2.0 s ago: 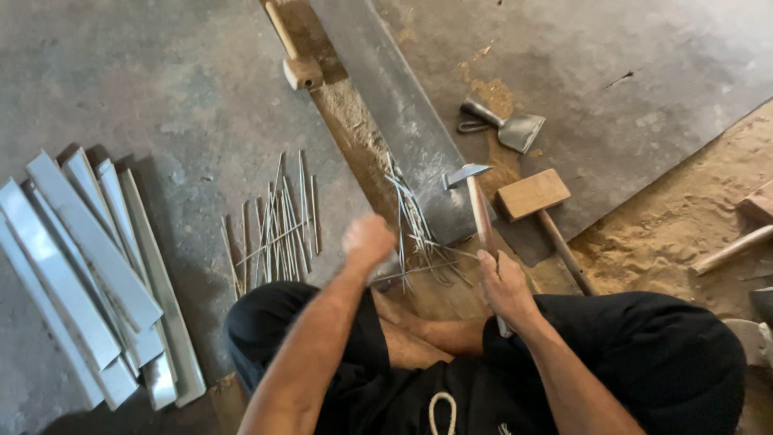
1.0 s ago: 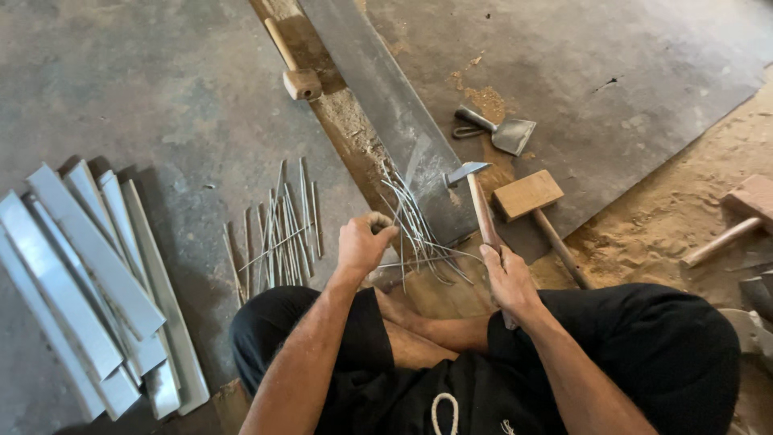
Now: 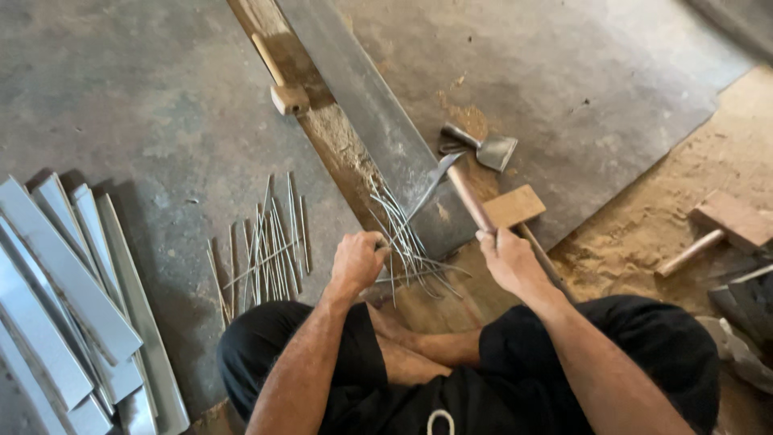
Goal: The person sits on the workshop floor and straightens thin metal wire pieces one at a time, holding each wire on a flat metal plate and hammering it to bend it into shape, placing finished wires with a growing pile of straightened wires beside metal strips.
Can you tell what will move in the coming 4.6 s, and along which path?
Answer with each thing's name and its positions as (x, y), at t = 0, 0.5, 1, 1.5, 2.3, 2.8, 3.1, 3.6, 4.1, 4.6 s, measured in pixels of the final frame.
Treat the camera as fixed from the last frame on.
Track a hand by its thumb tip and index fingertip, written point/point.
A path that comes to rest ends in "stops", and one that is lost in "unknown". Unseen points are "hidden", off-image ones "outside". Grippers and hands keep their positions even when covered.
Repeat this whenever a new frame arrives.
metal hammer with wooden handle: (471, 203) (478, 196) (471, 209) (488, 197) (468, 189) (481, 197) (474, 205) (459, 226) (469, 218) (477, 192)
thin metal wire piece: (415, 209) (418, 209) (417, 211) (417, 209) (415, 203) (420, 199) (419, 205) (424, 195) stops
left hand: (389, 250)/(384, 249) (393, 243)/(390, 243) (396, 240)/(393, 240) (394, 240)/(392, 240) (391, 240)/(390, 239) (399, 232)/(397, 234) (401, 229)/(397, 233) (404, 225)/(402, 229) (402, 223)/(401, 232) (398, 231)/(393, 236)
right hand: (485, 230)/(497, 241) (483, 235)/(498, 241) (484, 246)/(498, 252) (484, 235)/(496, 236) (479, 216)/(491, 227) (482, 235)/(494, 236) (480, 246)/(492, 250) (475, 263)/(491, 268) (477, 249)/(492, 256) (484, 233)/(497, 240)

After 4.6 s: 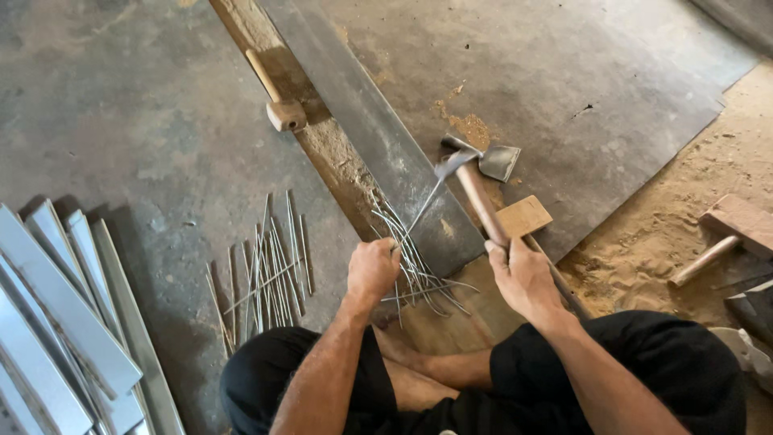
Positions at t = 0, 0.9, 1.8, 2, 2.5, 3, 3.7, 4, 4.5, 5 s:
metal hammer with wooden handle: (481, 205) (471, 207) (466, 231) (467, 234) (456, 201) (477, 177) (467, 237) (467, 213) (480, 183) (485, 187)
thin metal wire piece: (423, 209) (420, 219) (416, 223) (418, 222) (433, 216) (451, 209) (430, 228) stops
left hand: (400, 247)/(395, 252) (401, 259)/(401, 265) (402, 250)/(405, 260) (403, 248)/(407, 255) (422, 257)/(437, 247) (444, 279)/(445, 274) (430, 267)/(431, 271) (431, 268)/(432, 272) stops
right hand: (490, 249)/(504, 255) (487, 237)/(503, 242) (481, 264)/(497, 268) (478, 273)/(498, 277) (465, 262)/(477, 249) (445, 222)/(461, 219) (484, 271)/(498, 275) (479, 249)/(495, 252) (484, 233)/(498, 241) (482, 227)/(494, 236)

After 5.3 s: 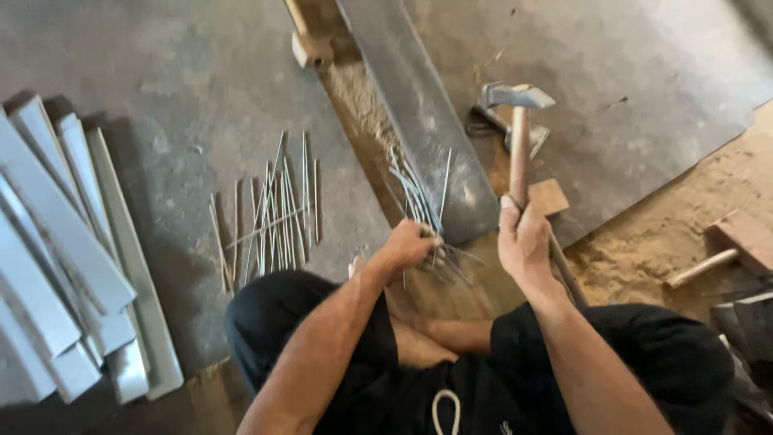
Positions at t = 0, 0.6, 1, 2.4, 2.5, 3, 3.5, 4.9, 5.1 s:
metal hammer with wooden handle: (519, 155) (488, 216) (483, 214) (498, 201) (518, 186) (492, 210) (518, 188) (487, 209) (517, 210)
thin metal wire piece: (444, 193) (308, 176) hidden hidden hidden hidden hidden hidden hidden
thin metal wire piece: (409, 259) (409, 259) (409, 259) (428, 197) (431, 195) (429, 192) (434, 190) (441, 180) (442, 181)
left hand: (441, 240)/(443, 247) (346, 219)/(343, 219) (379, 250)/(376, 252) (402, 216)/(397, 216) (402, 215)/(396, 215) (403, 210)/(396, 208) (406, 213)/(404, 217) (422, 201)/(417, 200) (422, 202)/(417, 202)
right hand: (503, 201)/(508, 210) (488, 250)/(490, 263) (483, 245)/(484, 259) (508, 238)/(516, 243) (518, 233)/(525, 236) (506, 242)/(519, 252) (520, 234)/(532, 239) (499, 247)/(514, 253) (508, 249)/(520, 248)

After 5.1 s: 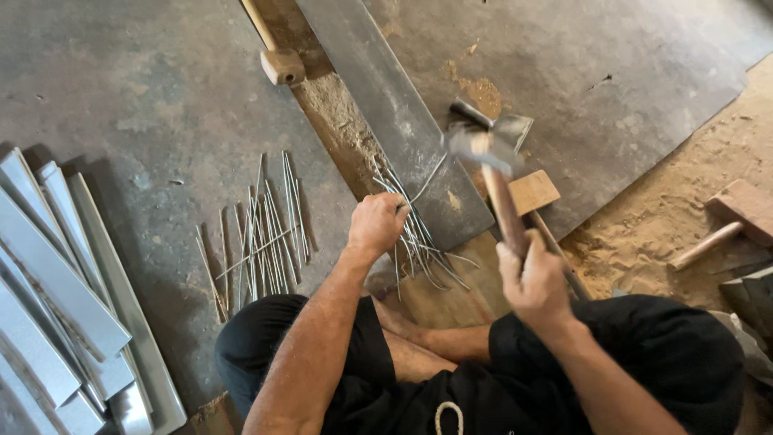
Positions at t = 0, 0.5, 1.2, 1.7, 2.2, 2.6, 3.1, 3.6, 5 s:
metal hammer with wooden handle: (504, 208) (482, 193) (454, 180) (479, 155) (488, 168) (466, 202) (506, 182) (465, 191) (483, 152)
thin metal wire piece: (425, 185) (422, 190) (445, 233) (458, 189) (425, 184) (424, 196) (426, 184) (422, 197) (424, 193)
left hand: (409, 207)/(404, 208) (403, 215)/(400, 216) (421, 230)/(431, 227) (434, 239)/(432, 224) (417, 225)/(415, 227) (417, 226)/(415, 230) (419, 227)/(414, 228) (420, 231)/(413, 231) (428, 236)/(423, 242)
right hand: (498, 249)/(512, 246) (498, 229)/(513, 232) (458, 237)/(472, 228) (451, 210)/(462, 207) (480, 211)/(495, 211) (483, 243)/(501, 246) (500, 233)/(511, 232) (484, 224)/(504, 228) (483, 196)/(491, 197)

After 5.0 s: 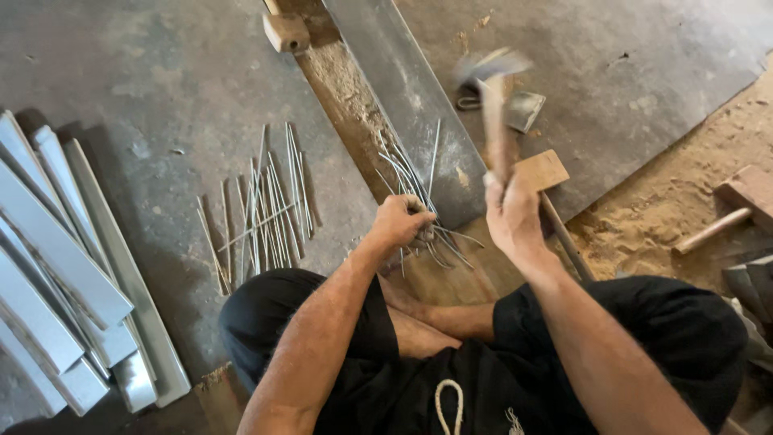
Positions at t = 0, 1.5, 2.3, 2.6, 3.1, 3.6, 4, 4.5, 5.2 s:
metal hammer with wooden handle: (495, 127) (492, 197) (482, 194) (490, 188) (489, 179) (508, 175) (472, 209) (477, 184) (503, 165)
thin metal wire piece: (432, 169) (297, 149) (325, 164) stops
thin metal wire piece: hidden hidden (402, 201) (427, 202) (447, 193) (445, 184) (449, 178) (447, 176) (443, 174)
left hand: (433, 214)/(428, 220) (324, 192)/(318, 192) (369, 224)/(367, 235) (394, 211)/(393, 212) (410, 221)/(407, 221) (408, 210)/(402, 215) (415, 202)/(412, 207) (449, 223)/(461, 196) (435, 219)/(435, 223)
right hand: (493, 173)/(501, 175) (492, 235)/(493, 247) (482, 232)/(486, 249) (493, 226)/(493, 238) (500, 220)/(516, 227) (507, 222)/(517, 226) (486, 241)/(504, 246) (475, 240)/(481, 233) (504, 215)/(514, 218)

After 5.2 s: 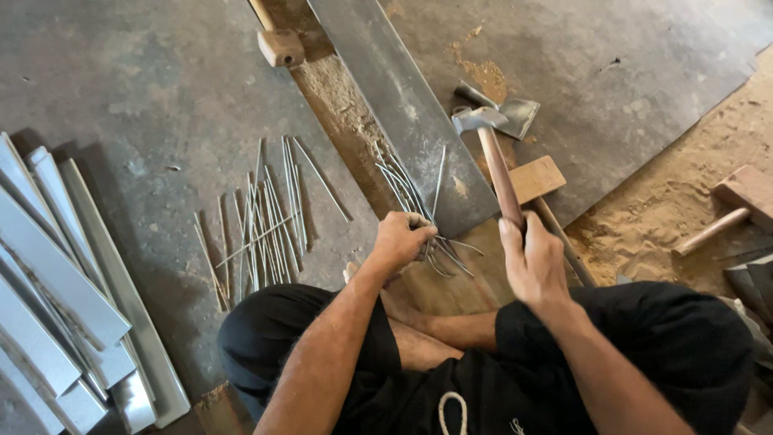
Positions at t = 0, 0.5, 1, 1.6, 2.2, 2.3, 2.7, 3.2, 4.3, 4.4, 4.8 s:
metal hammer with wooden handle: (499, 174) (481, 188) (483, 180) (472, 206) (465, 207) (455, 210) (469, 197) (519, 154) (472, 193) (483, 199) (474, 203)
thin metal wire piece: (438, 187) (442, 187) (377, 178) (373, 162) stops
thin metal wire piece: hidden hidden hidden hidden (405, 241) (404, 233) (433, 247) (417, 181) (420, 182) (423, 181) (403, 194)
left hand: (433, 229)/(433, 233) (432, 230)/(430, 234) (382, 217)/(383, 215) (398, 235)/(391, 234) (403, 239)/(400, 242) (416, 240)/(413, 243) (433, 252)/(423, 238) (409, 190)/(403, 195) (408, 190)/(401, 198) (406, 192)/(404, 198) (378, 209)/(379, 213)
right hand: (501, 224)/(512, 226) (493, 228)/(507, 231) (486, 216)/(494, 229) (477, 244)/(483, 251) (452, 262)/(462, 257) (443, 271)/(450, 261) (463, 261)/(470, 253) (519, 205)/(531, 210) (487, 236)/(506, 241) (488, 235)/(504, 238) (486, 238)/(506, 243)

